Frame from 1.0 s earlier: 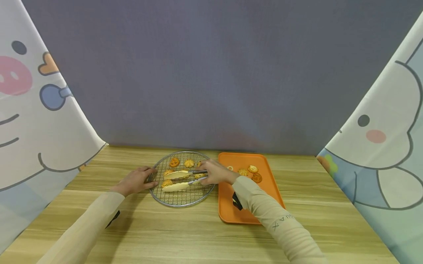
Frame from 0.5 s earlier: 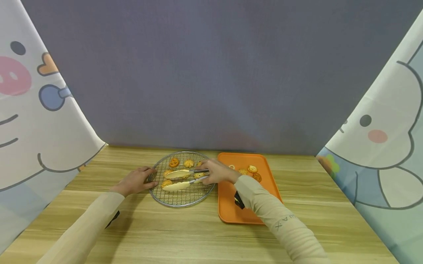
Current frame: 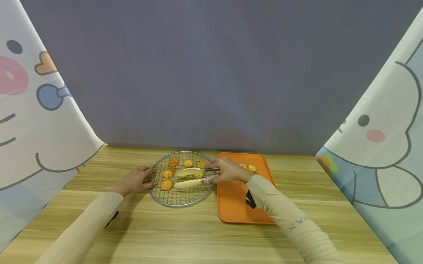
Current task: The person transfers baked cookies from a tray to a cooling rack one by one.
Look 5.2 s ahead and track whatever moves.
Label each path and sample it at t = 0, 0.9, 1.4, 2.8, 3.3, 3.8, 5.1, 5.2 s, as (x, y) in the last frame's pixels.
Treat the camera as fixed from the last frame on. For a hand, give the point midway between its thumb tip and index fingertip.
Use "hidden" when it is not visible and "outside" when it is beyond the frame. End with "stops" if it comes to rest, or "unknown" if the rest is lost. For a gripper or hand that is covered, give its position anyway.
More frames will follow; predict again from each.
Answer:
metal tongs with cream tips: (203, 175) (236, 171) (252, 171) (265, 172) stops
right hand: (208, 176) (242, 174) (258, 175) (273, 176) stops

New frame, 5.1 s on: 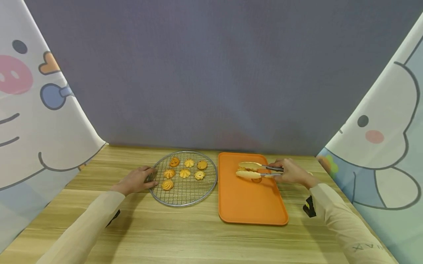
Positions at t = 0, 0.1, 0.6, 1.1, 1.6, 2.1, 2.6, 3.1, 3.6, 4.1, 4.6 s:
metal tongs with cream tips: (264, 171) (263, 171) (255, 172) (241, 174) (227, 176) (212, 178) (206, 178) (204, 178) (205, 177) (211, 177) (222, 176)
golden star-shaped cookie: (241, 170) (240, 170) (231, 172) (217, 176) (203, 180) (188, 184) (182, 184) stops
right hand: (272, 175) (271, 175) (262, 176) (248, 177) (233, 178) (217, 180) (209, 179) (208, 179) (209, 179) (216, 178) (228, 179)

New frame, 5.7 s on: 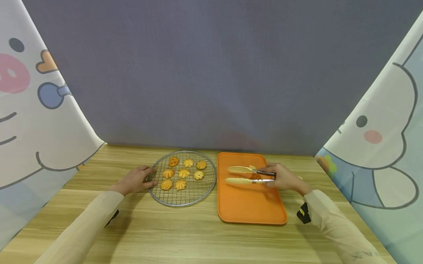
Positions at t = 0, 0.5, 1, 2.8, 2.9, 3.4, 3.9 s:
metal tongs with cream tips: (256, 176) (267, 178) (275, 179) (281, 179) (281, 180) (281, 179) (273, 178)
dark orange chocolate chip cookie: (257, 176) (257, 176) (257, 176) (257, 176) (257, 176) (255, 174) (248, 175)
right hand: (263, 180) (276, 182) (284, 184) (290, 185) (290, 185) (290, 183) (282, 183)

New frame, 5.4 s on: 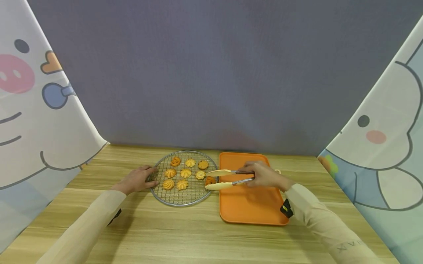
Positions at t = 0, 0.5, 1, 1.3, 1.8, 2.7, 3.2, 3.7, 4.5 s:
metal tongs with cream tips: (235, 177) (223, 178) (220, 179) (220, 179) (221, 179) (236, 175) (247, 172) (258, 172) (272, 171)
dark orange chocolate chip cookie: (210, 181) (200, 183) (196, 184) stops
right hand: (241, 181) (230, 180) (226, 180) (226, 181) (227, 181) (242, 179) (254, 176) (266, 175) (280, 176)

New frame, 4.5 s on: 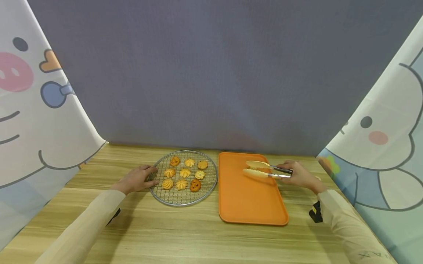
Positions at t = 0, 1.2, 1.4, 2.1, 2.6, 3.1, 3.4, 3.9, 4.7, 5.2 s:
metal tongs with cream tips: (272, 172) (276, 173) (276, 173) (276, 172) (275, 172) (274, 172) (272, 171) (263, 173) (242, 176) (226, 177)
thick pale yellow cookie: hidden (253, 168) (253, 168) (253, 168) (252, 168) (251, 168) (248, 169) (239, 171) (218, 177) (201, 183)
right hand: (280, 176) (286, 177) (286, 177) (285, 177) (285, 177) (283, 176) (281, 176) (272, 177) (250, 179) (233, 180)

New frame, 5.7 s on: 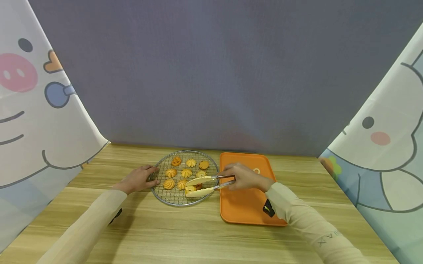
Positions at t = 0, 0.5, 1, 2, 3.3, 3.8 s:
metal tongs with cream tips: (215, 183) (209, 185) (209, 185) (224, 177) (265, 170) (278, 170)
right hand: (221, 184) (216, 187) (215, 187) (230, 180) (273, 173) (288, 174)

